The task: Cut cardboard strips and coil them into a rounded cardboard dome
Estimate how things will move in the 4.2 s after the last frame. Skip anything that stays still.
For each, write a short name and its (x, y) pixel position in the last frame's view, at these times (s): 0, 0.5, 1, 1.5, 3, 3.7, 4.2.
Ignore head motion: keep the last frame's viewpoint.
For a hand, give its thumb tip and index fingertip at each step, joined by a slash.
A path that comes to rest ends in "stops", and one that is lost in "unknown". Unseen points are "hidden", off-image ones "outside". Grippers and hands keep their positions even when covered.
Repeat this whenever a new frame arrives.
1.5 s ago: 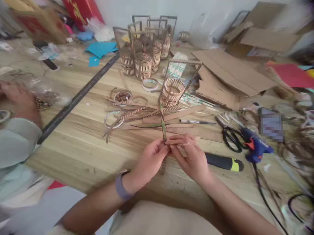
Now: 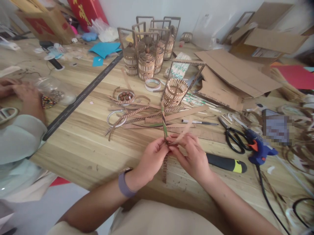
corrugated cardboard strip: (166, 144) (168, 144) (167, 145) (167, 145) (144, 147) (151, 151) (154, 152)
thin cardboard liner strip: (184, 132) (196, 136) (199, 133) (181, 128) (151, 116) (171, 130) (179, 131)
black and yellow utility knife: (223, 163) (223, 163) (223, 163) (223, 163) (210, 156) (182, 157) (184, 158)
left hand: (175, 142)/(181, 142) (176, 145)/(182, 144) (175, 147)/(181, 145) (171, 142)/(179, 142) (147, 142)/(151, 147) (154, 153)/(154, 164) (157, 157)/(157, 167)
right hand: (172, 145)/(169, 142) (175, 143)/(172, 143) (176, 143)/(172, 143) (172, 146)/(167, 145) (202, 159)/(200, 150) (166, 160)/(157, 148) (169, 159)/(159, 150)

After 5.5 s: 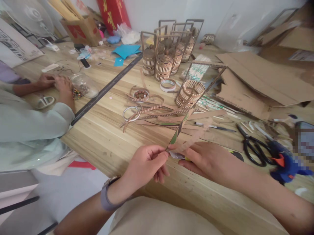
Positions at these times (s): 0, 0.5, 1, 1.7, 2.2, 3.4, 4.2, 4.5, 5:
corrugated cardboard strip: (168, 149) (173, 148) (168, 145) (168, 146) (184, 149) (190, 146) (190, 147) (188, 144) (191, 147)
thin cardboard liner strip: (197, 135) (191, 130) (183, 126) (181, 127) (217, 135) (229, 138) (229, 137) (230, 136) (235, 138)
black and yellow utility knife: (199, 158) (198, 157) (205, 167) (212, 169) stops
left hand: (170, 154)/(169, 163) (174, 154)/(175, 162) (171, 146)/(172, 153) (173, 145)/(168, 151) (184, 149)/(183, 155) (193, 149)/(194, 148) (189, 150)/(194, 151) (192, 146)/(196, 150) (191, 150)/(196, 157)
right hand: (180, 159)/(169, 150) (185, 156)/(172, 148) (185, 162)/(179, 150) unknown

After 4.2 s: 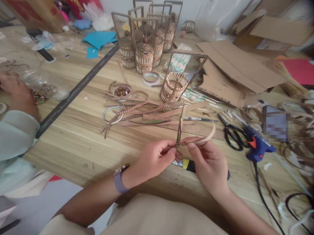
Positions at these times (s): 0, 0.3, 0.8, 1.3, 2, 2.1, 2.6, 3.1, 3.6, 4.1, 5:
corrugated cardboard strip: (177, 146) (175, 144) (178, 146) (175, 145) (174, 146) (174, 146) (174, 145) (175, 148) (174, 148) (155, 180) (156, 182)
thin cardboard liner strip: (212, 133) (214, 131) (218, 133) (204, 132) (203, 135) (202, 135) (204, 135) (212, 134) (213, 141) (207, 145) (214, 134)
left hand: (176, 149)/(181, 149) (179, 145)/(183, 148) (178, 149)/(183, 155) (177, 147)/(181, 152) (177, 146)/(183, 149) (177, 148)/(183, 150) (176, 145)/(182, 150) (179, 150)/(181, 156) (179, 149)/(185, 153) (178, 146)/(182, 149) (178, 148)/(180, 155)
right hand: (188, 143)/(183, 144) (180, 149)/(179, 147) (187, 146)/(184, 148) (181, 148)/(180, 150) (179, 147)/(180, 150) (182, 147)/(182, 148) (178, 148)/(179, 149) (189, 146)/(185, 147) (187, 146)/(184, 147) (180, 148)/(179, 148) (184, 146)/(182, 147)

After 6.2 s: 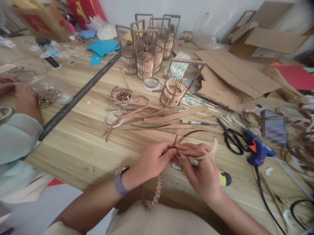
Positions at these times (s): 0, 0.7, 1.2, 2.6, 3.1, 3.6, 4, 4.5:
corrugated cardboard strip: (158, 193) (163, 204) (165, 211) (149, 112) (151, 116) (156, 115) stops
thin cardboard liner strip: (215, 141) (215, 139) (225, 138) hidden hidden hidden hidden hidden
black and yellow utility knife: (199, 171) (199, 171) (199, 171) (199, 171) (199, 171) (199, 171) (197, 172) (219, 155)
narrow cardboard strip: (160, 127) (160, 127) (160, 127) (160, 127) (160, 127) (185, 128) (180, 148) (180, 165)
left hand: (179, 150)/(181, 155) (178, 150)/(181, 153) (180, 150)/(183, 151) (148, 115)/(148, 120) (147, 128)/(146, 130) (153, 128)/(153, 131) (148, 153)/(148, 146) (152, 157)/(156, 149)

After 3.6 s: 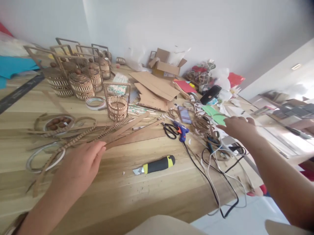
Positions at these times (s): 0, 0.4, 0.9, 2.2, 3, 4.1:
black and yellow utility knife: (156, 166) (154, 167) (164, 146) (161, 147) stops
narrow cardboard strip: (130, 136) (132, 154) (137, 169) stops
left hand: (103, 147)/(106, 150) (105, 176)/(106, 169) (113, 178)/(116, 166) (106, 175)/(111, 168) (111, 185)/(112, 180) (101, 190)/(105, 184)
right hand: (220, 117)/(224, 124) (161, 175)/(156, 162) (167, 149)/(163, 142) (164, 150)/(157, 142) (159, 146)/(155, 141) (163, 149)/(158, 142)

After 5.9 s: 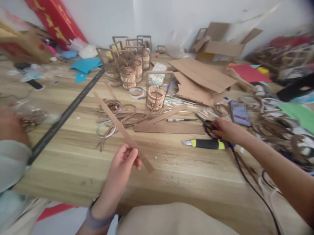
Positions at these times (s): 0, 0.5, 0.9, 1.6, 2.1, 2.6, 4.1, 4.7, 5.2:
black scissors: (208, 126) (211, 125) (184, 169) (193, 171) (205, 151) stops
narrow cardboard strip: (125, 134) (127, 140) (121, 137) (139, 153) (148, 168) (156, 160) (130, 159) hidden hidden
wide cardboard strip: (169, 128) (169, 128) (169, 128) (169, 128) (169, 128) (169, 128) (125, 117) (160, 166) (153, 165)
left hand: (140, 149)/(135, 154) (142, 146)/(139, 152) (145, 144)/(139, 151) (162, 158)/(161, 163) (167, 191)/(166, 193) (146, 160)/(150, 158) (154, 155)/(155, 162) (142, 177)/(141, 164) (125, 169)/(126, 158)
right hand: (209, 129)/(210, 129) (204, 127)/(202, 111) (179, 176)/(173, 166) (195, 168)/(188, 156) (185, 177)/(177, 170) (185, 164)/(179, 156) (162, 172)/(154, 139) (190, 172)/(178, 158) (185, 172)/(174, 159)

